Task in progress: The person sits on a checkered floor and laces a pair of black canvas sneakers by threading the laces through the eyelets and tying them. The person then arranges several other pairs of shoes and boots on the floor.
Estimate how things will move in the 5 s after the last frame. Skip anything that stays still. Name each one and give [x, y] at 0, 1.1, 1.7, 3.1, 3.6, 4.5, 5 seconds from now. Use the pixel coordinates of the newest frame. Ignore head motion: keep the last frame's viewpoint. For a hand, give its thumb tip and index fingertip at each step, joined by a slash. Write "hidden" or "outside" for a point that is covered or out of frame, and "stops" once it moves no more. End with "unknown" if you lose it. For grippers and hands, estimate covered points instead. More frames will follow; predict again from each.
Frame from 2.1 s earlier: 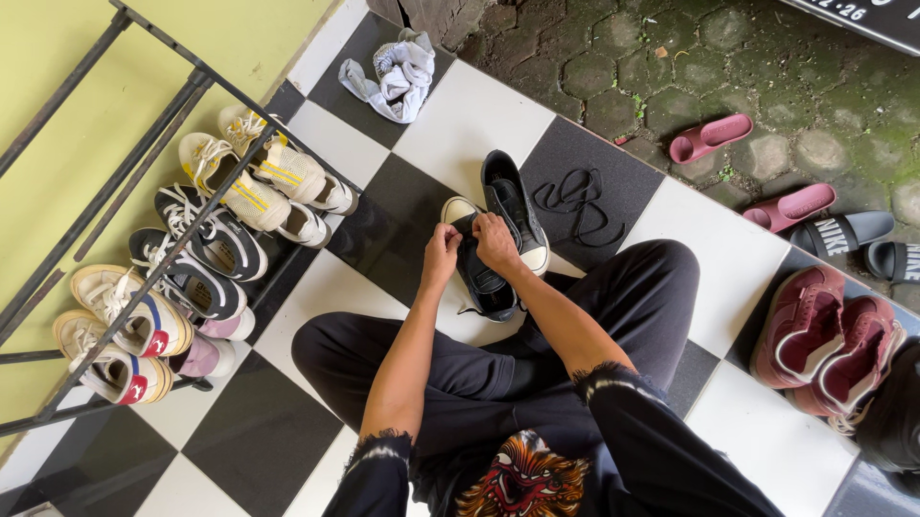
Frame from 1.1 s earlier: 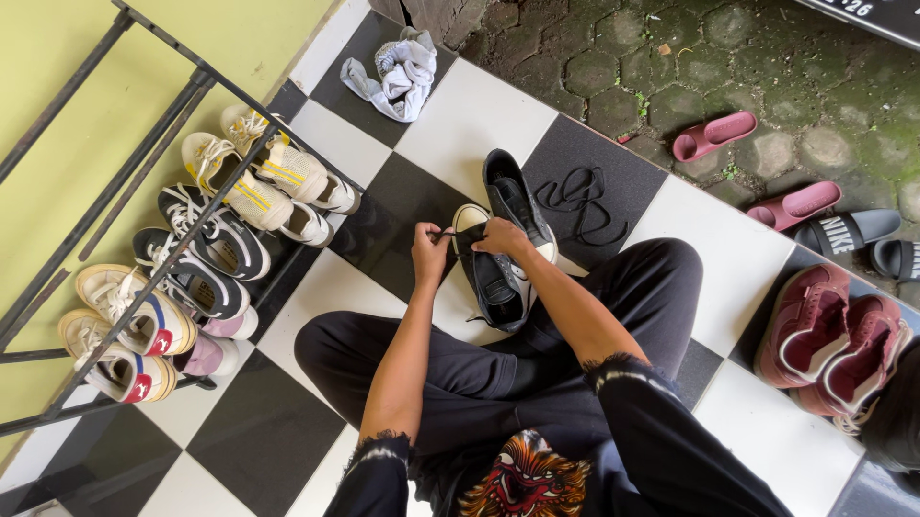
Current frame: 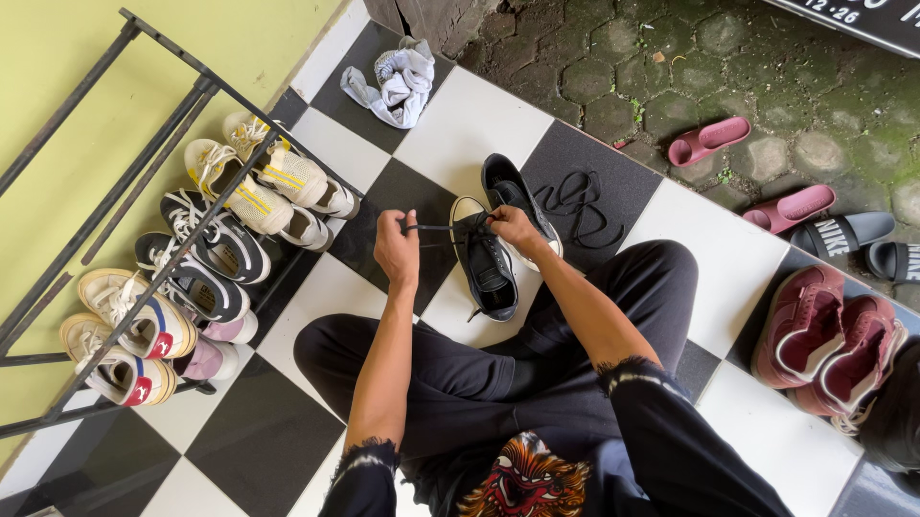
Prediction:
black canvas sneaker with white toe cap: [484, 260] [480, 264] [466, 255] [464, 257] [464, 257] [465, 247] [469, 250]
black shoelace: [451, 227] [477, 245] [460, 233] [432, 220] [423, 247] [428, 237] [448, 231]
left hand: [411, 213]/[398, 217] [463, 257]/[454, 256] [426, 227]/[427, 244] [362, 189]/[335, 180] [410, 242]/[395, 214] [490, 258]/[477, 231] [490, 265]/[477, 238]
right hand: [492, 225]/[490, 221] [496, 242]/[494, 231] [493, 239]/[494, 237] [489, 251]/[493, 259] [469, 275]/[467, 281] [479, 224]/[476, 219] [481, 211]/[482, 218]

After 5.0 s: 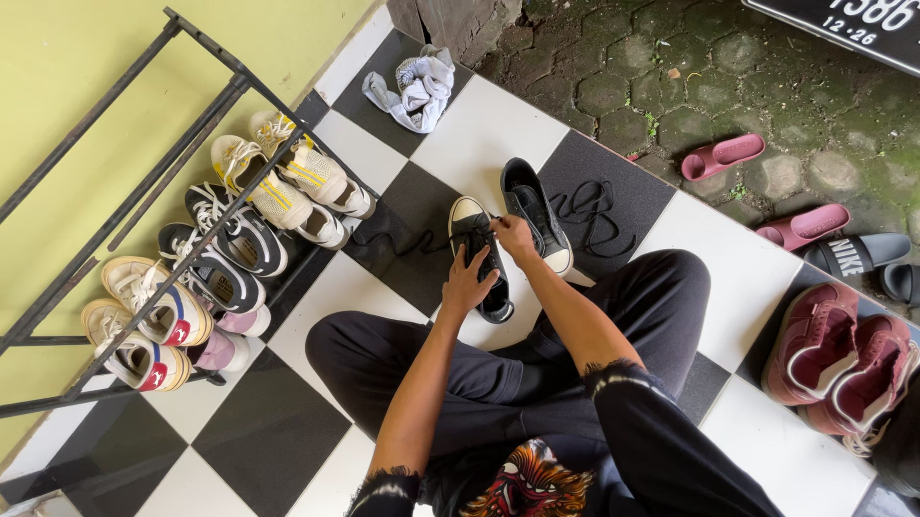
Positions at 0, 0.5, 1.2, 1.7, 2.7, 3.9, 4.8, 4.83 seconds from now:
black shoelace: [457, 238] [477, 227] [478, 226] [480, 228] [484, 222] [466, 245] [487, 295] [487, 295]
left hand: [498, 273]/[486, 247] [503, 288]/[486, 250] [500, 284]/[485, 248] [475, 270]/[469, 248] [497, 275]/[469, 246] [457, 244]/[456, 231] [498, 270]/[489, 283] [498, 272]/[489, 282]
right hand: [491, 220]/[491, 227] [489, 184]/[484, 198] [494, 194]/[487, 184] [511, 194]/[518, 186] [534, 169]/[530, 171] [485, 316]/[494, 316] [512, 241]/[511, 239] [511, 238]/[509, 235]

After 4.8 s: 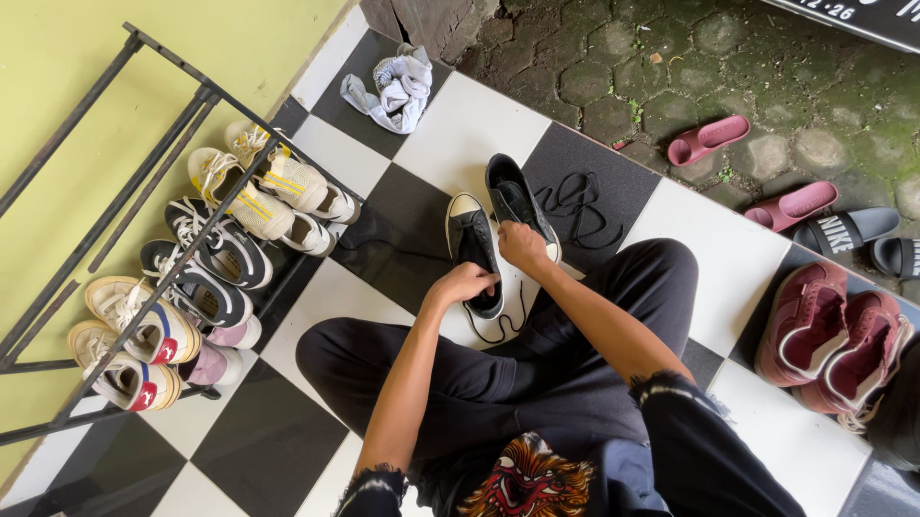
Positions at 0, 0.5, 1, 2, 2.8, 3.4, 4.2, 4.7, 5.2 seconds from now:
black shoelace: [483, 294] [459, 259] [459, 197] [457, 127] [472, 227] [477, 228] [477, 214] [498, 161] [482, 114]
left hand: [492, 270]/[484, 281] [504, 299]/[482, 250] [502, 299]/[478, 247] [500, 295]/[476, 246] [451, 228]/[447, 233] [461, 244]/[453, 242] [477, 260]/[460, 233] [464, 177]/[468, 193] [405, 96]/[430, 97]
right hand: [502, 236]/[500, 232] [470, 236]/[469, 223] [456, 167]/[455, 168] outside/[438, 1] [490, 213]/[487, 199] [488, 224]/[489, 214] [494, 206]/[477, 185] [535, 158]/[529, 152] [557, 173]/[539, 178]

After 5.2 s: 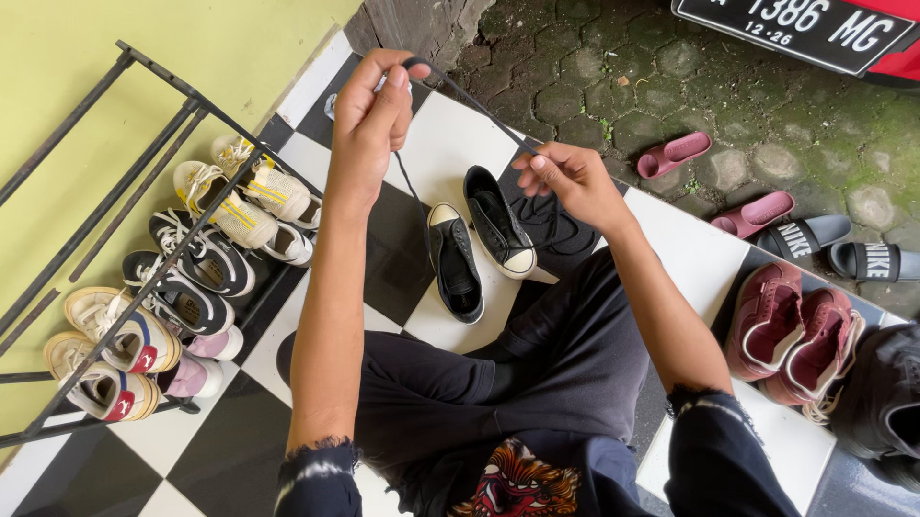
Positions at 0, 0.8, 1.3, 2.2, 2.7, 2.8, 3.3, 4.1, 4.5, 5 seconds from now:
black shoelace: [467, 98] [466, 85] [460, 145] [513, 203] [429, 239] [435, 229] [422, 250] [452, 161] [477, 187] [448, 182]
black shoelace: [552, 223] [552, 223] [552, 223] [552, 223] [552, 223] [546, 184] [538, 177] [513, 159] [510, 124] [559, 82]
left hand: [400, 70]/[422, 75] [380, 33]/[372, 48] [365, 104]/[370, 113] [495, 201]/[485, 220] [440, 192]/[443, 212] [435, 194]/[440, 213] [424, 206]/[429, 228] [440, 124]/[453, 147] [476, 144]/[478, 169] [454, 174]/[458, 180]
right hand: [535, 158]/[519, 166] [538, 168]/[532, 187] [567, 166]/[562, 189] [534, 207]/[541, 213] [534, 221]/[547, 221] [533, 236]/[552, 226] [544, 215]/[553, 219] [502, 152]/[505, 153] [523, 57]/[540, 68] [719, 3]/[713, 22]

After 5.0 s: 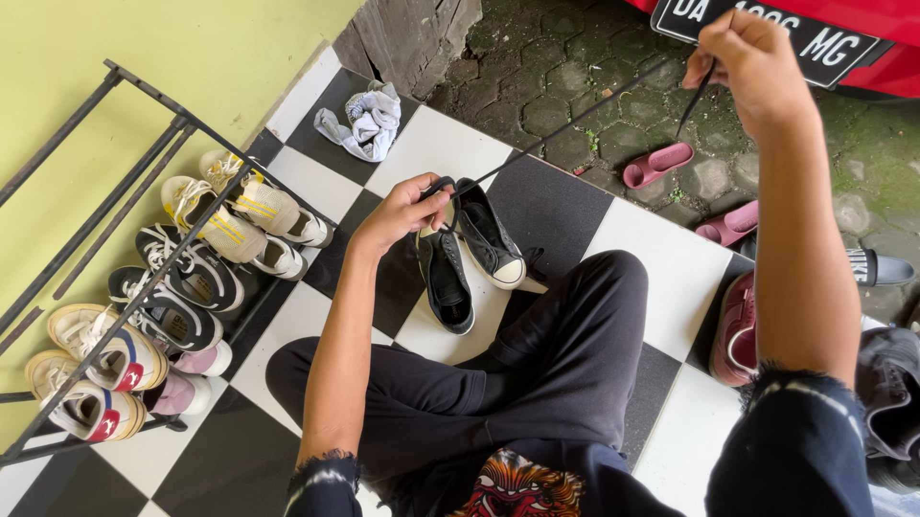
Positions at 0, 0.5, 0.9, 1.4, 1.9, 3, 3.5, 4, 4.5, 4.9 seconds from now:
black shoelace: [441, 201] [452, 178] [458, 184] [474, 174] [485, 190] [482, 214] [506, 217] [486, 206] [456, 117] [448, 86]
black shoelace: [553, 132] [480, 193] [469, 189] [469, 165] [483, 187] [497, 241] hidden [510, 234] [499, 119] [489, 98]
left hand: [447, 194]/[451, 200] [465, 185]/[467, 190] [451, 193]/[454, 198] [423, 245]/[431, 260] [418, 254]/[417, 250] [440, 196]/[436, 173] [516, 237]/[509, 211] [493, 206]/[499, 171] [431, 128]/[433, 122] [388, 84]/[379, 92]
right hand: [703, 33]/[698, 51] [473, 208]/[462, 168] [474, 188]/[470, 179] [528, 132]/[531, 134] [546, 148]/[547, 147] [543, 223]/[544, 216] [530, 213]/[530, 210] [519, 226]/[508, 168] [534, 94]/[553, 114] [567, 78]/[559, 92]

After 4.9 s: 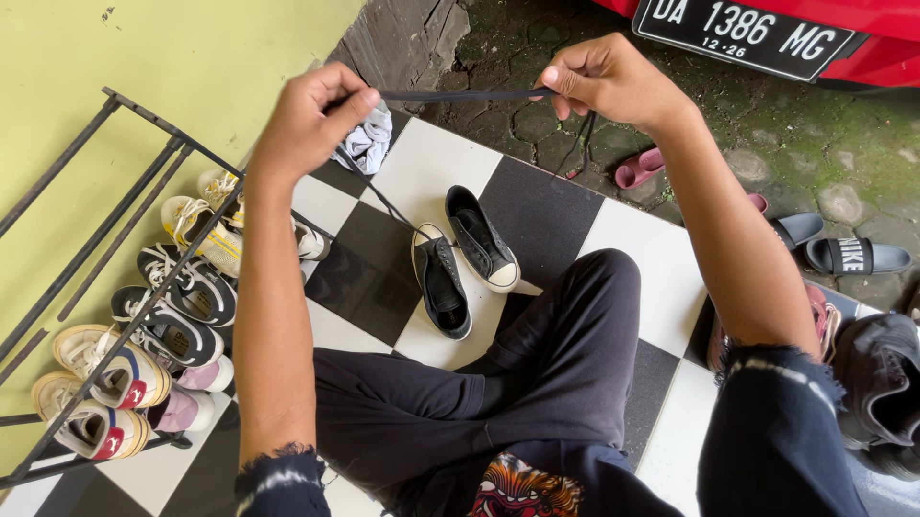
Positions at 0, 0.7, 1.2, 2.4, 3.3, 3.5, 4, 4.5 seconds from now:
black shoelace: [431, 96] [316, 95] [317, 110] [319, 144] [496, 181] [482, 198] [447, 223] [465, 219]
black shoelace: [460, 96] [359, 112] [352, 125] [354, 152] [530, 173] [517, 196] [456, 225] [472, 221]
left hand: [374, 98]/[367, 106] [178, 30]/[168, 47] [147, 38]/[132, 54] [129, 101]/[111, 105] [304, 224]/[302, 246] [337, 203]/[338, 225] [437, 194]/[447, 203] [449, 231]/[442, 178]
right hand: [543, 81]/[538, 96] [567, 193]/[554, 194] [577, 187]/[563, 200] [600, 191]/[592, 209] [750, 109]/[739, 116] [696, 183]/[685, 167] [458, 225]/[451, 229] [475, 186]/[480, 208]

